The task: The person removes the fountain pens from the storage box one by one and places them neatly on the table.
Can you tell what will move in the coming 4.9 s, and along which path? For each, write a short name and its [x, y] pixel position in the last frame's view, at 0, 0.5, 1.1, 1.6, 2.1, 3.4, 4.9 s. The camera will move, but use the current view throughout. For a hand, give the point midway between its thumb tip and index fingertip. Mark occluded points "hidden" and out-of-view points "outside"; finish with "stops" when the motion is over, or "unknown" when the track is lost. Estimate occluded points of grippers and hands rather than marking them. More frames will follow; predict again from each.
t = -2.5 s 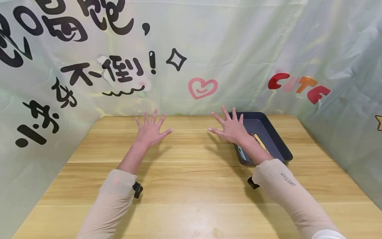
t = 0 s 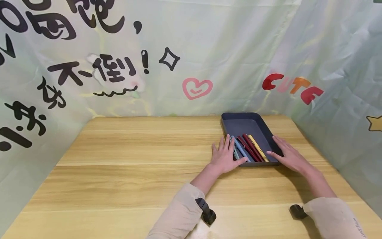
dark gray storage box: [249, 139] [249, 138] [248, 139] [249, 139] [240, 140] [220, 139] [193, 142]

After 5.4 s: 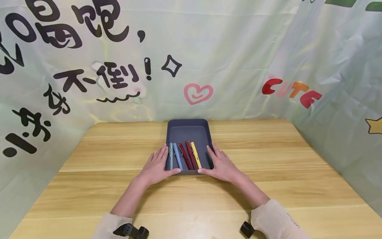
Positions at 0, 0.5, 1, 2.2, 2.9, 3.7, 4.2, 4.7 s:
dark gray storage box: [189, 147] [183, 147] [176, 148] [172, 148] stops
yellow fountain pen: [196, 155] [196, 155] [196, 155] [196, 155] [196, 155] [173, 157] stops
left hand: [176, 158] [168, 159] unknown
right hand: [206, 158] [199, 159] [193, 160] [189, 159] [182, 152] [177, 158] [173, 157] [176, 155]

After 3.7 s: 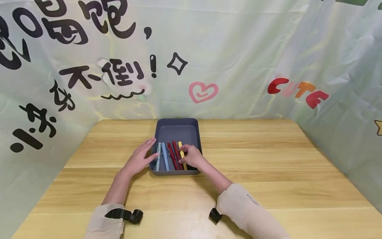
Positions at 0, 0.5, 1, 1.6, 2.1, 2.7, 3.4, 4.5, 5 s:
yellow fountain pen: [183, 155] [178, 155] [180, 155] [181, 154] [183, 152] [201, 144] [212, 146] [210, 150] [210, 150]
right hand: [182, 157] [178, 156] [181, 154] [182, 156] [184, 154] [202, 146] [213, 148] [212, 152] [212, 153]

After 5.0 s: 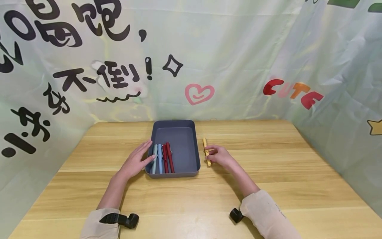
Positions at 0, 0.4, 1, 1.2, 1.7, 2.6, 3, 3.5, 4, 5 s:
right hand: [208, 154] [209, 153] [210, 154] [209, 155] [209, 155] [209, 155] [210, 154] [205, 150] [190, 148] [171, 160]

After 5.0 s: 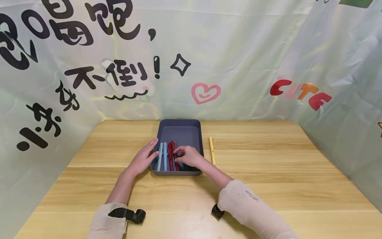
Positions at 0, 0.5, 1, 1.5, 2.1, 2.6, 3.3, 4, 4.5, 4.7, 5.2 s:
dark red fountain pen: [175, 156] [175, 155] [178, 155] [179, 155] [180, 152] [187, 147] [206, 143] [217, 145] [221, 147] [221, 148] [221, 150]
right hand: [177, 158] [176, 160] [178, 161] [179, 160] [179, 155] [187, 150] [207, 146] [219, 147] [222, 148] stops

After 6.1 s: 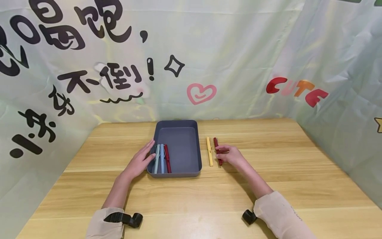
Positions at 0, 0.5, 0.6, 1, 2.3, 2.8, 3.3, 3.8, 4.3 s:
right hand: [219, 153] [220, 153] [220, 153] [220, 153] [220, 153] [220, 153] [220, 150] [217, 149] [208, 150]

